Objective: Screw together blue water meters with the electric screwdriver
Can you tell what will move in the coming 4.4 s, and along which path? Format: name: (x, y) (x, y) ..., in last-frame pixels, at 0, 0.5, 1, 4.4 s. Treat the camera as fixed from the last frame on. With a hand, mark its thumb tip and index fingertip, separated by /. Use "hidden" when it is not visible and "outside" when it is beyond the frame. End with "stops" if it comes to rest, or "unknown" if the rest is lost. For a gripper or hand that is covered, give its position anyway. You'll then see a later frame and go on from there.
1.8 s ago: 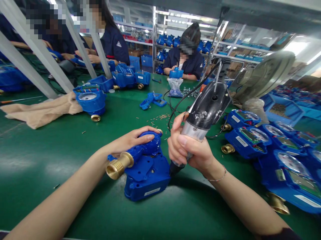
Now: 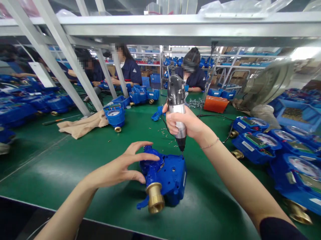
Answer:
blue water meter with brass fittings: (161, 177) (166, 172) (164, 164) (165, 169)
black and silver electric screwdriver: (178, 113) (190, 105) (208, 107) (150, 129)
left hand: (148, 179)/(159, 161) (162, 163)/(165, 158) (172, 155)/(165, 150) (159, 168)/(162, 152)
right hand: (167, 119)/(165, 112) (179, 110)/(179, 103) (196, 106)/(199, 99) (138, 153)/(140, 139)

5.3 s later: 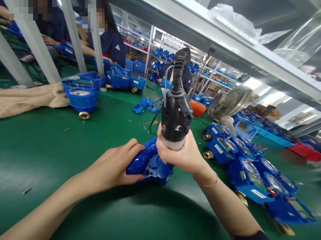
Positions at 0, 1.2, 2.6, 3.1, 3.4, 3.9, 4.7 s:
blue water meter with brass fittings: (151, 164) (149, 164) (151, 164) (150, 165) (149, 165) (149, 162) (142, 168)
black and silver electric screwdriver: (175, 127) (174, 134) (179, 131) (174, 128) (182, 125) (197, 123) (180, 140)
left hand: (143, 172)/(144, 153) (143, 173)/(146, 154) (142, 173)/(147, 154) (142, 174)/(147, 153) (142, 175)/(147, 152) (141, 178)/(156, 152) (131, 182)/(145, 155)
right hand: (155, 147)/(160, 136) (156, 151)/(157, 138) (156, 154)/(161, 143) (153, 154)/(159, 145) (158, 152)/(163, 140) (183, 120)/(190, 118) (176, 140)/(178, 136)

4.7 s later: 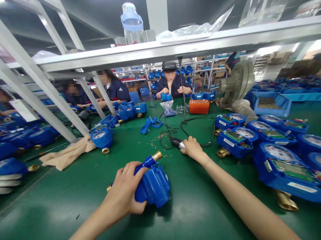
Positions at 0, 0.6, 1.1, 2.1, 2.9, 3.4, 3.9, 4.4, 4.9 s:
blue water meter with brass fittings: (148, 183) (142, 171) (137, 162) (137, 158) (138, 159) (138, 159) (139, 159) (137, 159) (138, 156)
black and silver electric screwdriver: (185, 146) (190, 150) stops
blue display cover with white faceplate: hidden (153, 167) (148, 157) (147, 153) (147, 153) (147, 153) (147, 153) (145, 154) (139, 135)
left hand: (140, 198)/(148, 170) (142, 163)/(146, 161) (145, 163)/(151, 138) (145, 163)/(157, 144) (145, 162)/(156, 143) (146, 163)/(155, 142) (147, 163)/(153, 142) (141, 164)/(154, 144) (143, 146)/(149, 127)
right hand: (182, 147)/(184, 142) (162, 182)/(150, 148) (146, 176)/(150, 144) (140, 172)/(149, 144) (139, 172)/(150, 145) (139, 172)/(150, 144) (141, 173)/(149, 144) (141, 173)/(150, 144) (141, 170)/(150, 143)

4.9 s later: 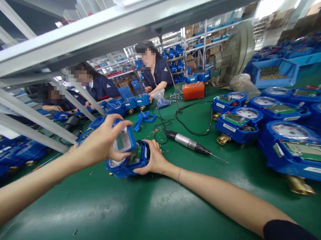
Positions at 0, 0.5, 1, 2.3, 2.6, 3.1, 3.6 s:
blue water meter with brass fittings: (128, 160) (126, 163) (126, 164) (135, 179) (136, 188) (140, 192) (141, 193)
black and silver electric screwdriver: (188, 142) (188, 142) (188, 142) (180, 139) (181, 133) (73, 128) (66, 139)
blue display cover with white faceplate: (123, 138) (112, 134) (138, 120) (144, 119) stops
left hand: (130, 149)/(133, 127) (120, 139)/(117, 125) (145, 125)/(139, 117) (123, 180)/(125, 173) (128, 196)/(123, 185) (134, 207)/(127, 194) (135, 207)/(126, 194)
right hand: (133, 175)/(141, 143) (133, 180)/(139, 144) (135, 181)/(139, 144) (181, 144)/(179, 137) (174, 136)/(178, 133) (72, 127)/(85, 112) (68, 138)/(77, 124)

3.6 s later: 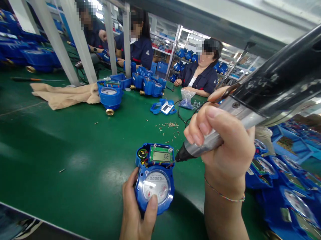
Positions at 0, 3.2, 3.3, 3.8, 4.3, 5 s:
blue water meter with brass fittings: (155, 177) hidden (157, 188) (158, 189) (158, 188) (154, 163)
black and silver electric screwdriver: (236, 115) (204, 85) (193, 100) (185, 144) (189, 148) (189, 148)
right hand: (208, 106)/(225, 99) (180, 83)/(188, 78) (177, 108)/(182, 103) (180, 148)/(182, 143) (177, 175)/(173, 162) (161, 180)/(151, 154)

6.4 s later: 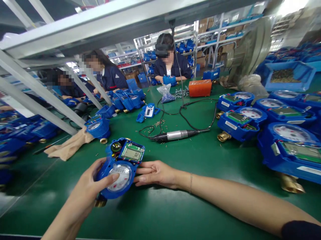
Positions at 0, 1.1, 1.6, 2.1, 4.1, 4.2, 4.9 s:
blue water meter with brass fittings: (119, 170) (123, 181) (140, 171) (160, 155) (84, 155) stops
left hand: (120, 169)/(113, 158) (118, 186)/(103, 172) unknown
right hand: (141, 183)/(131, 167) (132, 193)/(126, 170) (133, 182)/(131, 137) (136, 165)/(127, 147) (135, 177)/(129, 169) (130, 188)/(122, 181) (140, 142)/(138, 139)

